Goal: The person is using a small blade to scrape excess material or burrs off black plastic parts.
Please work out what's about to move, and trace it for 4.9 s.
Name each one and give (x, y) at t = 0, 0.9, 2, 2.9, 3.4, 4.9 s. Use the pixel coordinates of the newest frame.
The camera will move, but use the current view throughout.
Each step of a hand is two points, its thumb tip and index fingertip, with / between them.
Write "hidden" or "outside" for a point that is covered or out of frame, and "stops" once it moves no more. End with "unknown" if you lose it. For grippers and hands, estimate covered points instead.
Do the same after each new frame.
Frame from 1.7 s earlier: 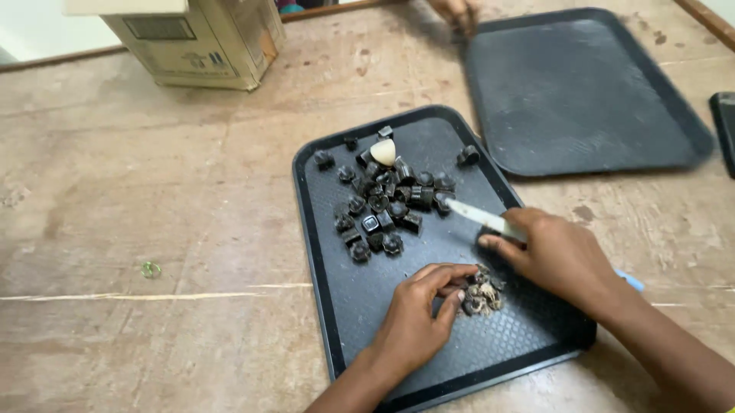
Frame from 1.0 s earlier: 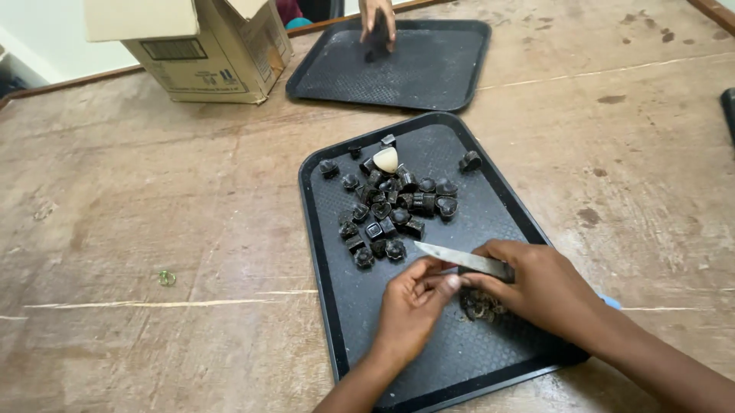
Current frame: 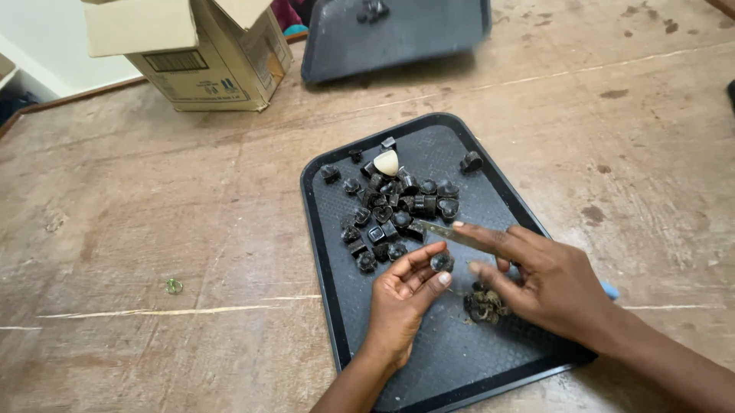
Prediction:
small knife with blue handle: (511, 255) (501, 270) (500, 278) (508, 291) (514, 267) (520, 276)
small black molded part: (442, 263) (467, 285) (466, 290) (466, 278) (461, 278) (480, 289)
left hand: (449, 280)/(442, 247) (464, 295)/(464, 271) (465, 299)/(473, 269) (466, 298)/(472, 265) (453, 279)/(461, 268) (467, 295)/(476, 285)
right hand: (482, 268)/(456, 222) (466, 305)/(444, 253) (471, 304)/(460, 253) (488, 308)/(486, 289) (495, 267)/(496, 264) (477, 318)/(450, 262)

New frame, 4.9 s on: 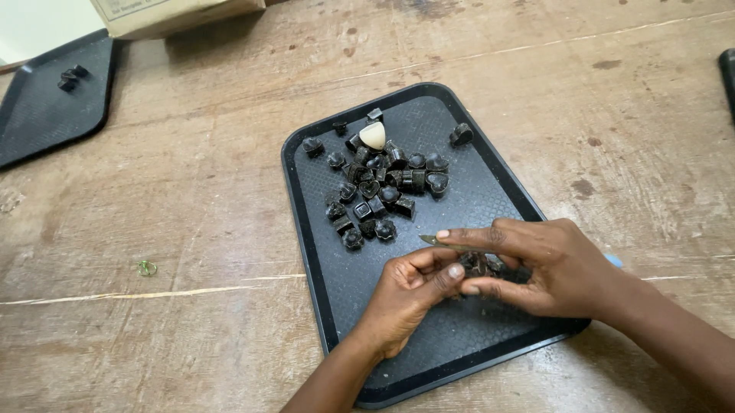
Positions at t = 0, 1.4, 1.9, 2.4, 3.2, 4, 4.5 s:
small knife with blue handle: (514, 250) (507, 257) (494, 250) (506, 247) (506, 236) (501, 251) (497, 247)
small black molded part: (471, 264) (471, 271) (457, 253) (436, 247) (433, 243) (430, 247) (443, 244)
left hand: (459, 270)/(466, 260) (454, 265)/(463, 258) (443, 250)/(455, 254) (448, 258)/(444, 245) (445, 256)/(439, 228) (449, 259)/(442, 225) (452, 260)/(449, 224)
right hand: (469, 293)/(442, 236) (463, 290)/(431, 242) (457, 274)/(439, 221) (466, 266)/(444, 217) (477, 235)/(444, 212) (452, 259)/(453, 240) (534, 334)/(510, 185)

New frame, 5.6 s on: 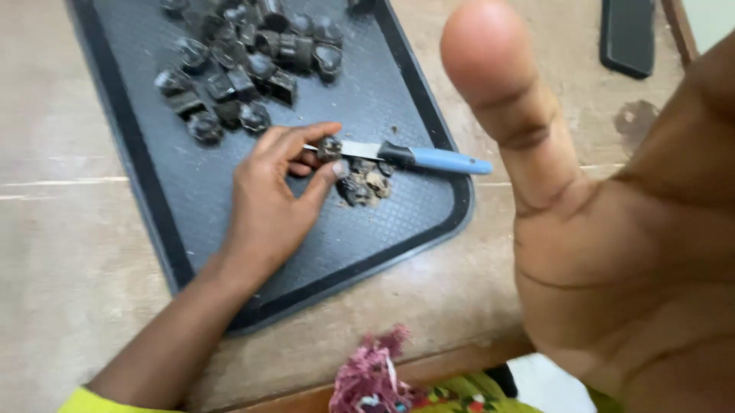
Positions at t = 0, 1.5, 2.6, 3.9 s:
small knife with blue handle: (396, 155) (393, 134) (406, 144) (402, 175)
small black molded part: (328, 148) (340, 159) (353, 162) (352, 192)
left hand: (343, 172)/(343, 128) (350, 182)/(345, 135) (342, 176)/(344, 145) (340, 186)/(355, 178)

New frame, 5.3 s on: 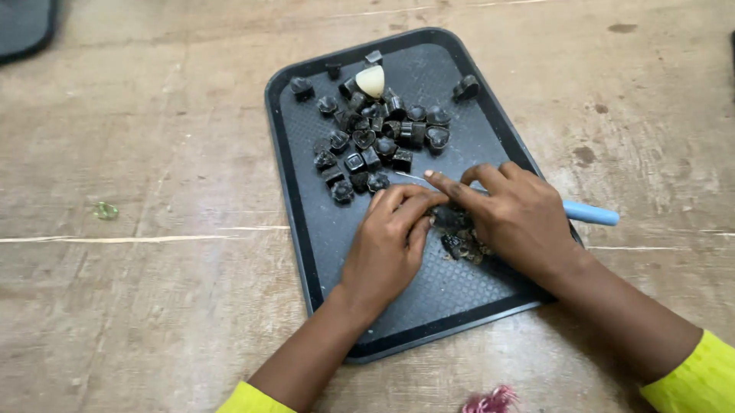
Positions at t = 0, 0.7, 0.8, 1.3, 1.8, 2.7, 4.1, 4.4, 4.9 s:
small knife with blue handle: (503, 197) (507, 186) (505, 186) (497, 197) (518, 203) (500, 199) (503, 147) (502, 146) (501, 158)
small black molded part: (438, 213) (416, 195) (413, 195) (420, 192) (458, 159) (452, 136) (468, 158) (470, 159) (465, 163)
left hand: (429, 219)/(442, 194) (415, 205)/(428, 187) (420, 206)/(425, 181) (421, 203)/(423, 184) (452, 177)/(462, 148) (453, 146)/(457, 124) (455, 154)/(467, 146) stops
right hand: (469, 199)/(430, 173) (478, 181)/(439, 157) (477, 183)/(440, 154) (475, 199)/(434, 166) (493, 211)/(456, 176) (471, 212)/(440, 180) (456, 183)/(458, 105) (459, 182)/(496, 154) (449, 182)/(490, 167)

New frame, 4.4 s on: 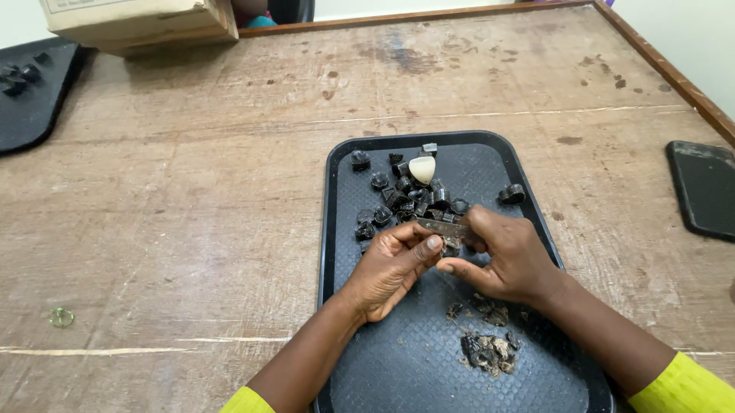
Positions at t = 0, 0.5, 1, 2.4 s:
small knife with blue handle: (477, 235) (477, 245) (470, 257) outside
small black molded part: (449, 245) (446, 250) (442, 239) (468, 268)
left hand: (435, 241)/(442, 240) (433, 243)/(444, 238) (433, 239)/(443, 230) (458, 262)/(468, 249)
right hand: (441, 268)/(472, 241) (431, 267)/(468, 253) (432, 264)/(462, 256) outside

